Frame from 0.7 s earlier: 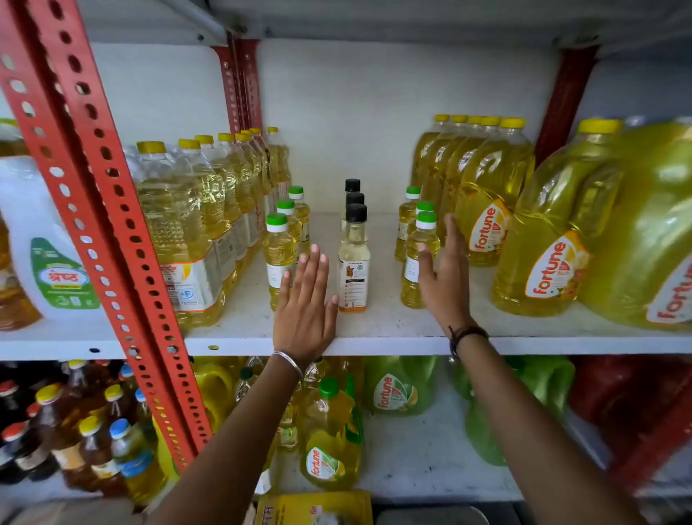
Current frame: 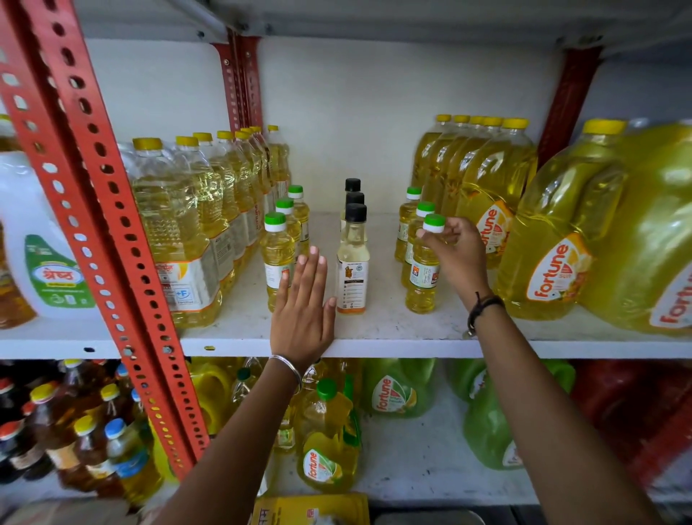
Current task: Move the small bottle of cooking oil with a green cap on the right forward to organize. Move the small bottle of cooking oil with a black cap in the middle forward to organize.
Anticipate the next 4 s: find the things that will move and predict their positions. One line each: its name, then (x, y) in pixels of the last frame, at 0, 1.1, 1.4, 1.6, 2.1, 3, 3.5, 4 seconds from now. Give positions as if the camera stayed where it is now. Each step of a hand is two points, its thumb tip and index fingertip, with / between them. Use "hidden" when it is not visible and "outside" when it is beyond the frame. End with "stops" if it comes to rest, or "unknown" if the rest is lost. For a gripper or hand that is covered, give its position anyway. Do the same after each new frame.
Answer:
small oil bottle with green cap: (425, 267) (439, 284) (443, 287) (443, 288) (435, 286) stops
left hand: (330, 294)/(316, 254) (332, 294)/(318, 255) (333, 294)/(319, 255) (332, 294)/(319, 256) (286, 289)/(271, 250) (269, 297)/(260, 257) stops
right hand: (420, 230)/(435, 223) (438, 245)/(447, 232) (443, 247)/(451, 232) (442, 248)/(452, 236) (441, 238)/(468, 218) (344, 231)/(364, 216) (340, 232)/(352, 231) (344, 243)/(356, 237)

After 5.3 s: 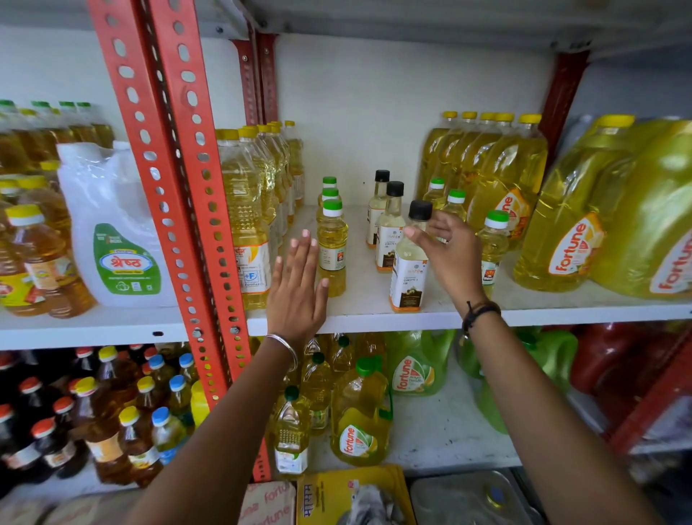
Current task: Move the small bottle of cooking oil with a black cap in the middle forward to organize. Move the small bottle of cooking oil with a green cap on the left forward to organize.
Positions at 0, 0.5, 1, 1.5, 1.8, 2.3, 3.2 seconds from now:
small oil bottle with green cap: (332, 251) (332, 251) (327, 252) (323, 253) (323, 253) (324, 263) (324, 266)
left hand: (323, 273)/(309, 236) (277, 258)/(266, 218) (277, 261)/(270, 221) (278, 261)/(269, 222) (278, 261)/(269, 221) (278, 261)/(270, 222) (282, 263)/(275, 223)
right hand: (406, 227)/(428, 212) (347, 221)/(358, 203) (316, 212)/(330, 201) (312, 216)/(324, 207) (314, 216)/(323, 210) (318, 224)/(325, 212) (329, 230)/(344, 215)

